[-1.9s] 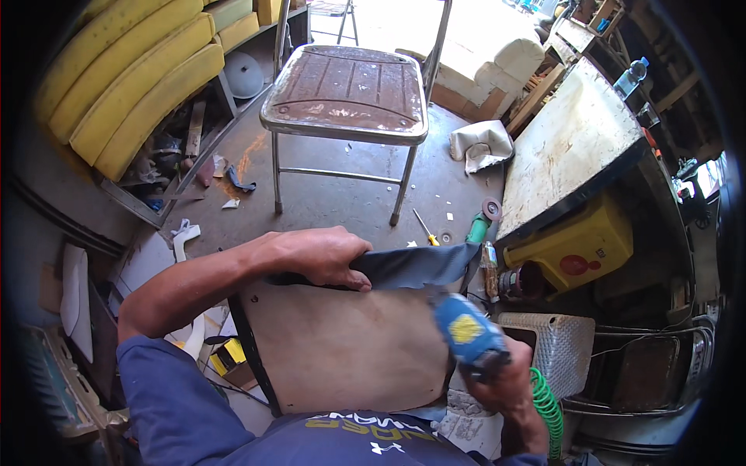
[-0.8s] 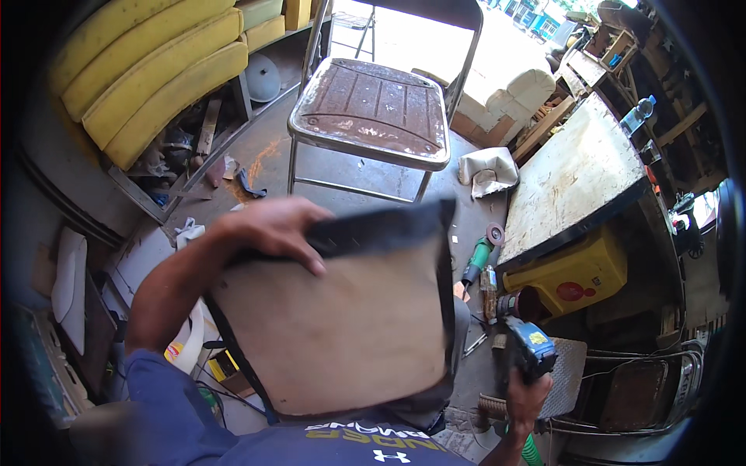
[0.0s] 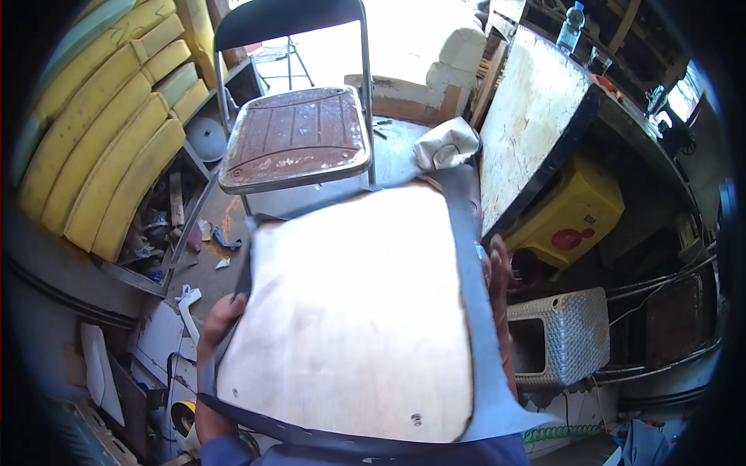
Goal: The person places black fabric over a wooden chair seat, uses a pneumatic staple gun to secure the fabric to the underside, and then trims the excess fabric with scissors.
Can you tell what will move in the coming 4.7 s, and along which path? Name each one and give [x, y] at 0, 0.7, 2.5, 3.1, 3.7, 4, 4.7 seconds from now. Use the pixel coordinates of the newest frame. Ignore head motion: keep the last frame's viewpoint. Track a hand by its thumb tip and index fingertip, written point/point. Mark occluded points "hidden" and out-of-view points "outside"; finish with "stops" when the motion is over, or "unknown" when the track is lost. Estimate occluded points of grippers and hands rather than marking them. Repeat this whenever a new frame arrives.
wooden chair seat with black fabric cover: [356, 315] [327, 247] [349, 371] [346, 388] [327, 393] [339, 383] [353, 304]
left hand: [242, 300]/[262, 301] [127, 267]/[131, 256] [322, 325]/[292, 355] [364, 337]/[359, 378] [376, 372]/[393, 369] [374, 371]/[393, 358] [428, 336]/[426, 271]
right hand: [455, 289]/[488, 252] [359, 139]/[364, 140] [368, 309]/[392, 326] [366, 351]/[384, 365] [356, 406]/[356, 374] [357, 404]/[361, 371] [464, 271]/[440, 225]

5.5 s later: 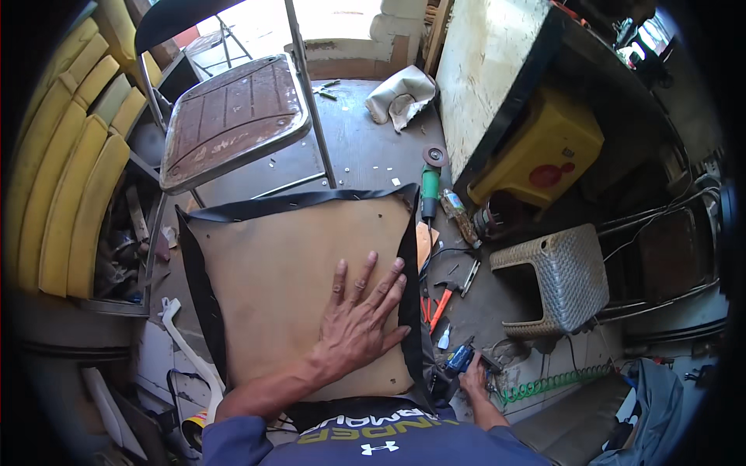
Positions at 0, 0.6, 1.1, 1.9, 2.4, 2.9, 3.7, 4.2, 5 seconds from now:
wooden chair seat with black fabric cover: [305, 291] [302, 293] [308, 298] [320, 317] [300, 312] [283, 311] [285, 305] [281, 309] [289, 315]
blue pneumatic staple gun: [460, 358] [448, 311] [485, 319] [504, 285] [488, 294] [457, 328] [465, 333] [436, 334] [451, 359]
left hand: [406, 331]/[399, 277] [401, 335]/[394, 278] [394, 325]/[390, 258] [408, 261]/[413, 250] [398, 316]/[399, 308] [391, 305]/[387, 301] [391, 314]/[395, 305] [385, 308]/[386, 299] [390, 301]/[385, 292]
right hand: [461, 375]/[477, 350] [455, 321]/[456, 300] [473, 338]/[483, 327] [494, 297]/[497, 305] [482, 311]/[484, 305] [458, 334]/[460, 303] [457, 342]/[464, 313] [437, 346]/[447, 316] [444, 367]/[455, 340]

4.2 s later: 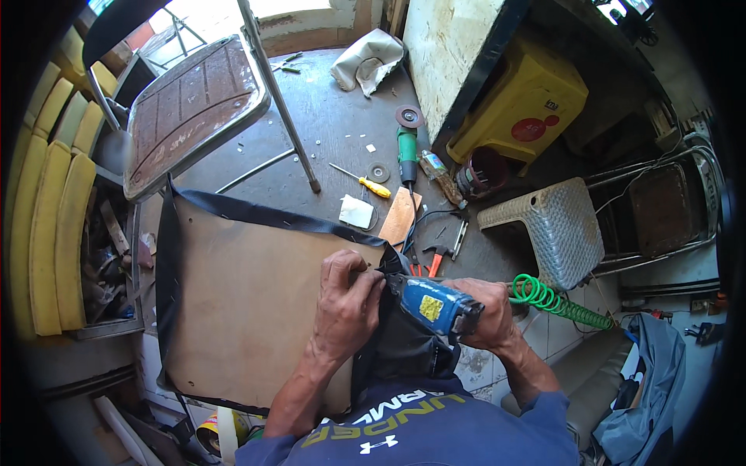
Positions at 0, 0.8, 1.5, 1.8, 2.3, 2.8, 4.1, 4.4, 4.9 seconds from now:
wooden chair seat with black fabric cover: [268, 301] [276, 307] [278, 304] [274, 301] [273, 305] [275, 306] [269, 317] [282, 310] [296, 301]
blue pneumatic staple gun: [435, 306] [452, 332] [474, 282] [486, 275] [471, 286] [460, 286] [450, 288] [496, 260] [517, 234]
left hand: [378, 286]/[378, 277] [382, 279]/[377, 270] [409, 289]/[404, 287] [405, 285]/[400, 279] [395, 283]/[396, 275] [374, 286]/[369, 274] [361, 320]/[363, 308] [356, 231]/[330, 221] [345, 290]/[314, 251]
right hand: [438, 321]/[445, 289] [447, 343]/[456, 314] [480, 295]/[474, 257] [486, 290]/[483, 251] [481, 291]/[473, 258] [473, 291]/[466, 259] [463, 295]/[453, 259] [493, 277]/[494, 248] [506, 253]/[516, 235]

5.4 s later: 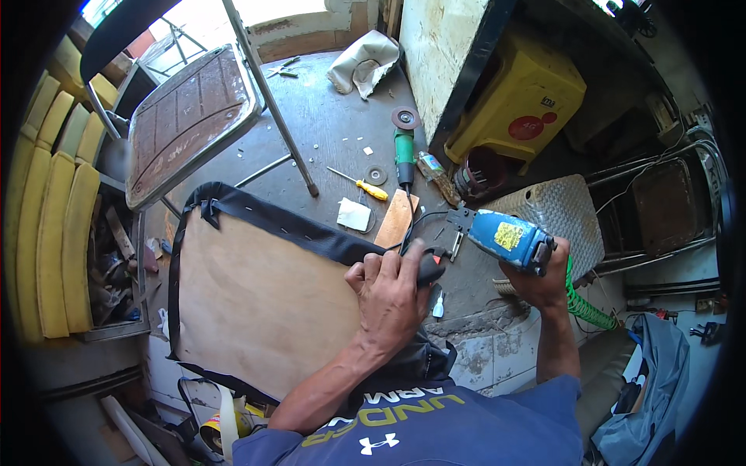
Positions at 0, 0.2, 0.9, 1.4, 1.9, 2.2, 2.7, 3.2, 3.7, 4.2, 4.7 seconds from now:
wooden chair seat with black fabric cover: [286, 297] [282, 300] [270, 304] [267, 312] [270, 312] [268, 316] [262, 314] [267, 314] [274, 310] [272, 316] [268, 308]
blue pneumatic staple gun: [507, 238] [497, 241] [454, 299] [436, 288] [456, 303] [443, 312] [430, 321] [467, 301] [448, 309] [459, 298] [490, 273]
left hand: [421, 290]/[419, 249] [414, 299]/[424, 280] [390, 279]/[377, 285] [373, 294]/[373, 284] [379, 294]/[389, 284] [370, 287]/[374, 279] [369, 284]/[372, 278] [384, 298]/[386, 272] [379, 292]/[386, 283] [339, 312]/[352, 266] [370, 296]/[387, 274]
right hand: [495, 261]/[506, 243] [488, 260]/[497, 240] [461, 305]/[462, 272] [445, 297]/[446, 266] [458, 311]/[461, 282] [444, 321]/[448, 292] [433, 330]/[439, 304] [460, 315]/[469, 287] [453, 317]/[457, 284] [459, 311]/[460, 280] [486, 286]/[491, 262]

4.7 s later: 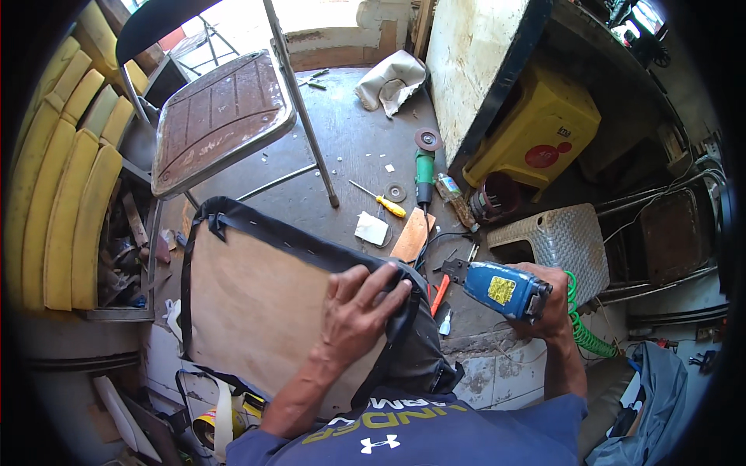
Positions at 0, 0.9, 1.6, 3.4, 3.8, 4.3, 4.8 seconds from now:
wooden chair seat with black fabric cover: [289, 305] [288, 308] [292, 308] [289, 305] [304, 295] [305, 313] [297, 315]
blue pneumatic staple gun: [502, 289] [468, 319] [463, 346] [523, 275] [522, 283] [510, 274] [488, 298]
left hand: [388, 303]/[407, 283] [398, 341]/[393, 327] [407, 336]/[396, 343] [358, 217]/[342, 180] [235, 189]/[226, 200] [437, 316]/[444, 278] [399, 303]/[398, 293]
right hand: [498, 301]/[504, 279] [487, 316]/[474, 287] [488, 338]/[466, 313] [503, 278]/[517, 259] [508, 299]/[522, 291] [496, 291]/[508, 284] [478, 310]/[491, 292]

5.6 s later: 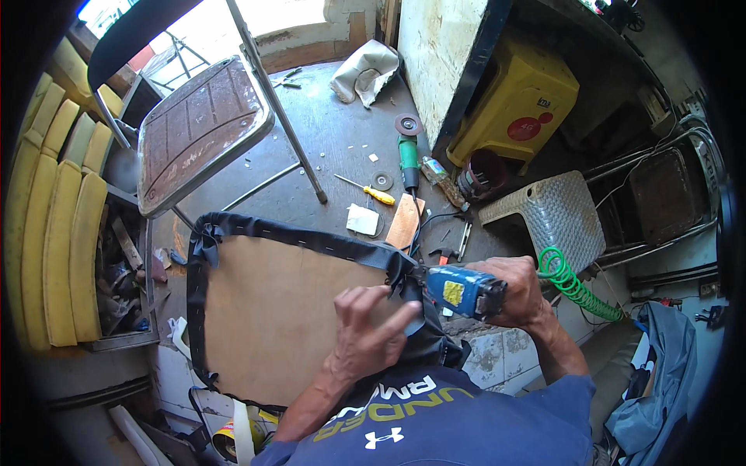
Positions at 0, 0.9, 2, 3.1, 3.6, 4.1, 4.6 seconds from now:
wooden chair seat with black fabric cover: [291, 315] [288, 320] [286, 319] [301, 308] [287, 314] [284, 301] [279, 301]
blue pneumatic staple gun: [459, 291] [436, 318] [416, 377] [509, 275] [495, 267] [458, 284] [447, 293]
left hand: [392, 320]/[404, 306] [383, 291]/[384, 282] [384, 289]/[385, 280] [416, 288]/[401, 291] [407, 287]/[384, 286] [408, 309]/[403, 312] [405, 312]/[400, 318]
right hand: [467, 297]/[468, 271] [440, 330]/[451, 301] [424, 379]/[428, 357] [506, 287]/[511, 264] [491, 281]/[490, 252] [477, 282]/[456, 252] [472, 284]/[445, 265]

